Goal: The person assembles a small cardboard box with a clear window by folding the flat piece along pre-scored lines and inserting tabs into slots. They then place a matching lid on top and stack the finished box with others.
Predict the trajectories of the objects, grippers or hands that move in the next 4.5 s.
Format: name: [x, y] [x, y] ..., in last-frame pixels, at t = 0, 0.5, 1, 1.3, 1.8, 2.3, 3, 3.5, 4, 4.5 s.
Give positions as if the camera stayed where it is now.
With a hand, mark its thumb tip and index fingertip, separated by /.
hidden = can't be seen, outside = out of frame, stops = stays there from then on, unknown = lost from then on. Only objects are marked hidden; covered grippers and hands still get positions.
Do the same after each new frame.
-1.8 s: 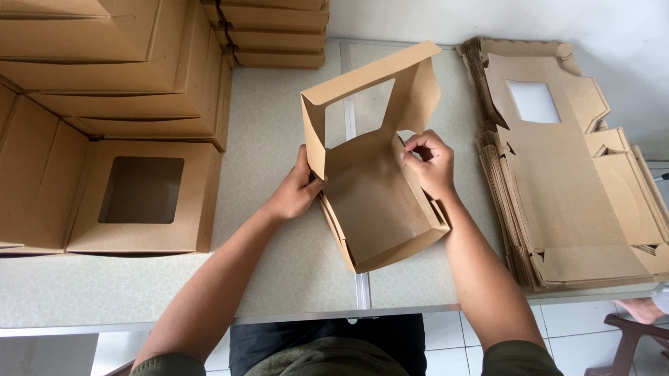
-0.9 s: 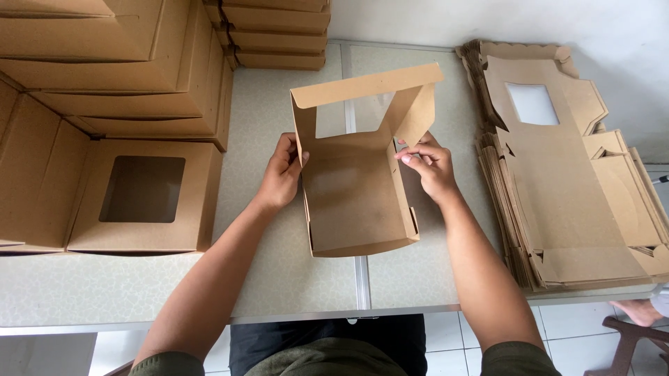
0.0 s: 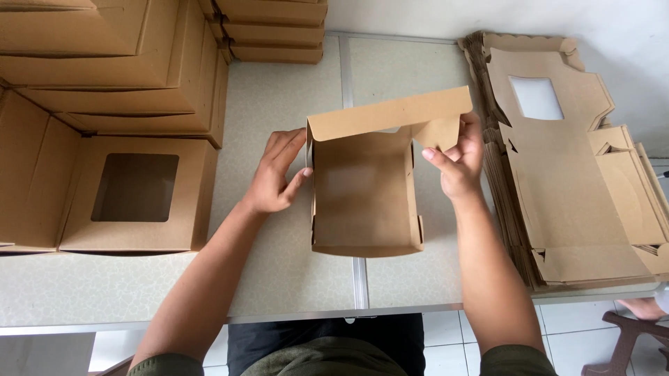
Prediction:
brown cardboard box with clear window: [371, 170] [375, 167] [374, 165] [371, 157] [369, 154] [366, 152] [373, 155] [385, 158] [380, 158] [378, 156]
left hand: [310, 170]/[312, 131] [313, 166]/[315, 130] [316, 177]/[311, 129] [314, 174]/[309, 126] [310, 170]/[309, 124] [309, 171]/[306, 125] [314, 170]/[312, 128] [330, 179]/[329, 143] [334, 193]/[327, 149] [346, 200]/[338, 155]
right hand: [428, 147]/[454, 115] [411, 154]/[425, 115] [417, 149]/[420, 114] [409, 155]/[414, 118] [407, 146]/[407, 119] [404, 148]/[404, 120] [418, 139]/[409, 119] [417, 142]/[417, 118] [411, 147]/[413, 119] [410, 147]/[412, 120]

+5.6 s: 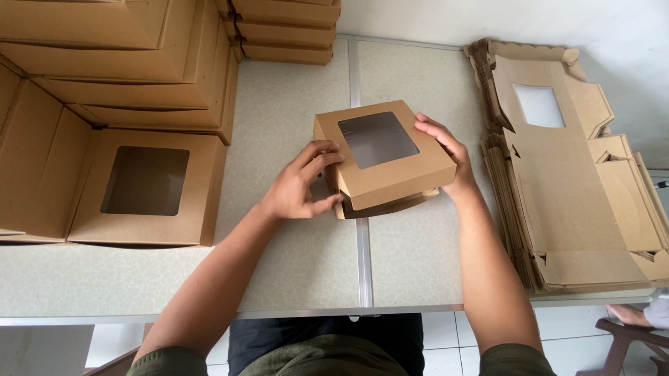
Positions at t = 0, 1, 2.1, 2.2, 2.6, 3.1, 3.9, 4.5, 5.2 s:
brown cardboard box with clear window: [383, 155] [358, 129] [357, 126] [356, 126] [349, 132] [347, 142] [358, 166] [365, 153] [371, 158]
left hand: [343, 199]/[344, 158] [300, 162]/[312, 121] [306, 153]/[303, 117] [307, 151]/[303, 117] [307, 151]/[306, 151] [336, 201]/[351, 170] [346, 220]/[353, 194] [326, 165]/[292, 107] [316, 165]/[304, 122]
right hand: [415, 154]/[418, 125] [399, 180]/[393, 139] [368, 187]/[365, 158] [368, 184]/[361, 160] [374, 186]/[363, 171] [367, 192]/[367, 180] [390, 162]/[397, 130] [405, 165]/[436, 124] [409, 180]/[445, 128]

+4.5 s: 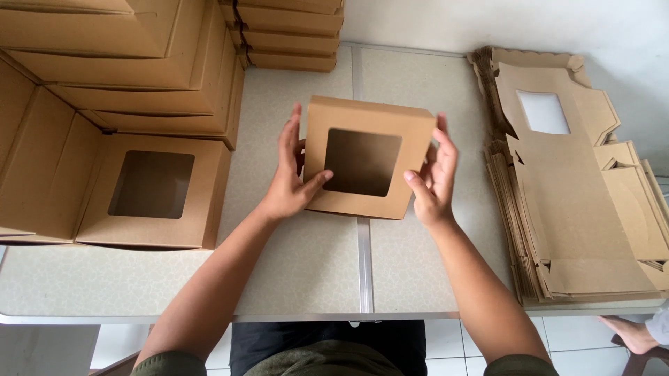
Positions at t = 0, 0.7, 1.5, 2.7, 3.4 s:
brown cardboard box with clear window: [366, 159] [373, 164] [251, 174] [111, 179] [111, 179]
left hand: [328, 170]/[294, 113] [318, 170]/[307, 127] [354, 179]/[358, 172] [353, 199]/[357, 186] [353, 194]/[345, 190]
right hand: [407, 171]/[437, 131] [411, 186]/[447, 134] [316, 185]/[325, 139] [174, 241]/[162, 197] [225, 222]/[214, 177]

